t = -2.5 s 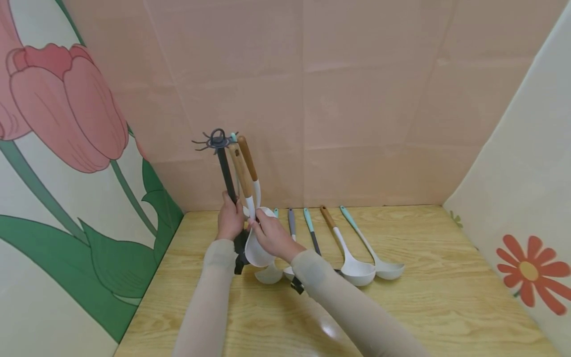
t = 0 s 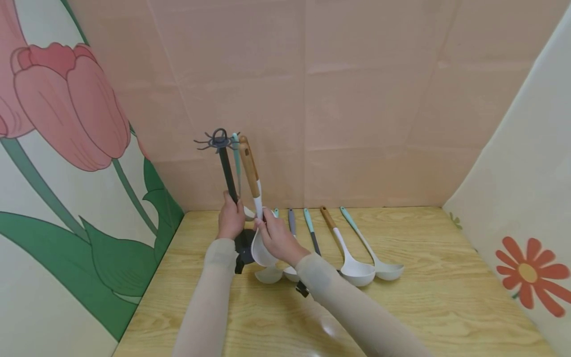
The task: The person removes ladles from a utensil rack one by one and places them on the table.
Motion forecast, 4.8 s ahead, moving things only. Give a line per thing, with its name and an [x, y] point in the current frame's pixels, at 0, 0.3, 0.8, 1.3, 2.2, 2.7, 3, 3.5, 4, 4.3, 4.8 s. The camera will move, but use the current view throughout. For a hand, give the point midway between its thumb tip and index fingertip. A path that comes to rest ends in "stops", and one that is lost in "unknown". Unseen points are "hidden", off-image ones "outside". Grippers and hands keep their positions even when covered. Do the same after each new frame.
white ladle with light wooden handle: [259, 206] [261, 206] [266, 208] [275, 211] [289, 217] [296, 217] [300, 216] [309, 214] [319, 209] [326, 208] [341, 208]
right hand: [266, 220] [268, 220] [274, 222] [281, 225] [296, 231] [303, 230] [307, 230] [315, 227] [325, 221] [332, 220] [348, 220]

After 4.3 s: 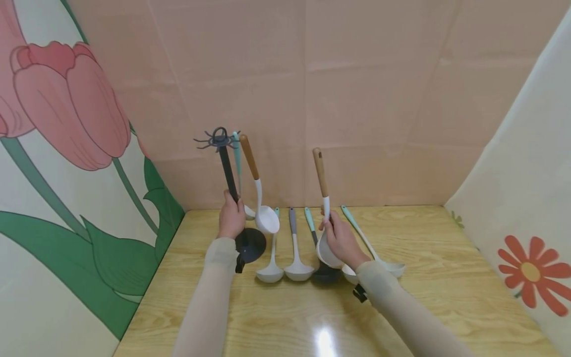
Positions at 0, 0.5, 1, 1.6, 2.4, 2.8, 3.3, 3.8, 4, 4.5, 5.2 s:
white ladle with light wooden handle: [327, 207] [342, 207] [357, 205] [376, 201] [395, 199] [396, 207] [399, 216] [397, 227] [395, 232] stops
right hand: [333, 219] [349, 219] [363, 218] [382, 210] [405, 213] [408, 219] [411, 227] [411, 239] [409, 241] [411, 244] [412, 244]

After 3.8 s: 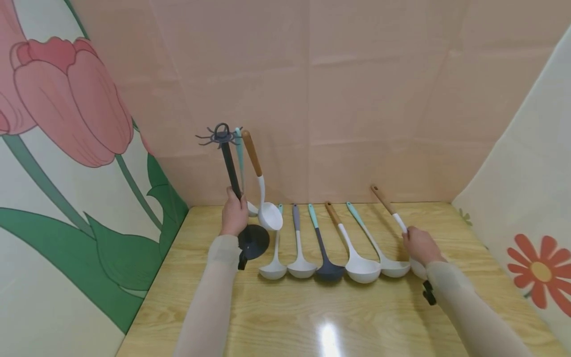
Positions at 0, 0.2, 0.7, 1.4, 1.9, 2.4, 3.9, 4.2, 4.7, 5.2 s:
white ladle with light wooden handle: [402, 226] [400, 231] [401, 234] [402, 233] [401, 234] [403, 238] stops
right hand: [416, 237] [415, 239] [416, 242] [418, 243] [417, 241] [408, 233] [297, 218] [289, 214] [283, 209] [277, 208]

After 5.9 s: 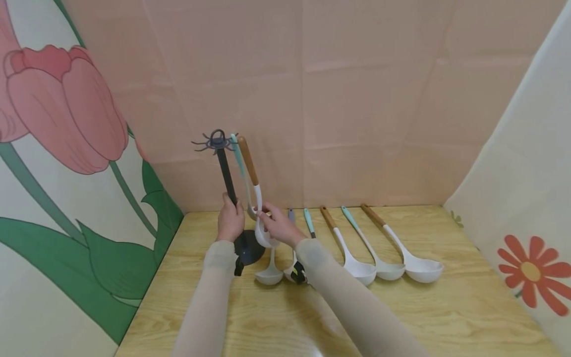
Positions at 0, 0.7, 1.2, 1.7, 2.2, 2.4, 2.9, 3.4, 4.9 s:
white ladle with brown wooden handle: [259, 194] [256, 201] [253, 204] [254, 204] [255, 203] [256, 203] [261, 203] [270, 204] [317, 209]
right hand: [266, 212] [264, 221] [262, 224] [263, 221] [264, 222] [264, 222] [269, 221] [278, 222] [324, 227]

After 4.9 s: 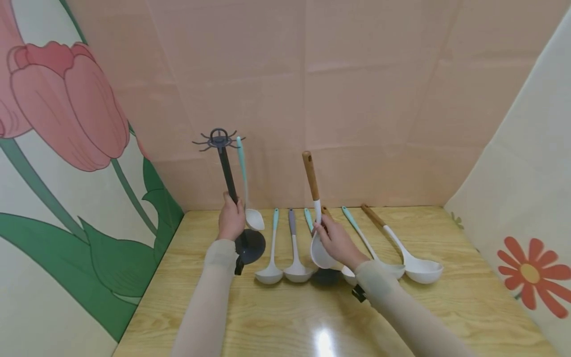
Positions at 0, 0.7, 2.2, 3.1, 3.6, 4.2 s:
white ladle with brown wooden handle: [318, 209] [349, 205] [422, 198] [435, 219] [429, 232] [423, 239]
right hand: [325, 227] [355, 222] [432, 217] [449, 234] [446, 245] [439, 250]

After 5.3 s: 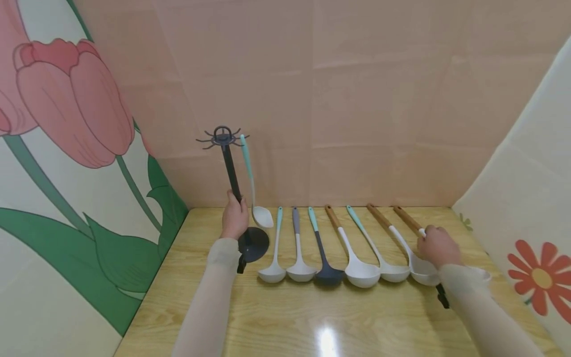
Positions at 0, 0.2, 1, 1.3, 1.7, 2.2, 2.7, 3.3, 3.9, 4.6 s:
ladle with teal handle: [252, 181] [252, 181] [252, 181] [252, 181] [252, 181] [251, 181] [250, 182] [250, 187] [250, 191] [249, 199]
right hand: [435, 239] [411, 224] [332, 221] [308, 219] [281, 218] [266, 211] [261, 206] [259, 205] [260, 210] [258, 217]

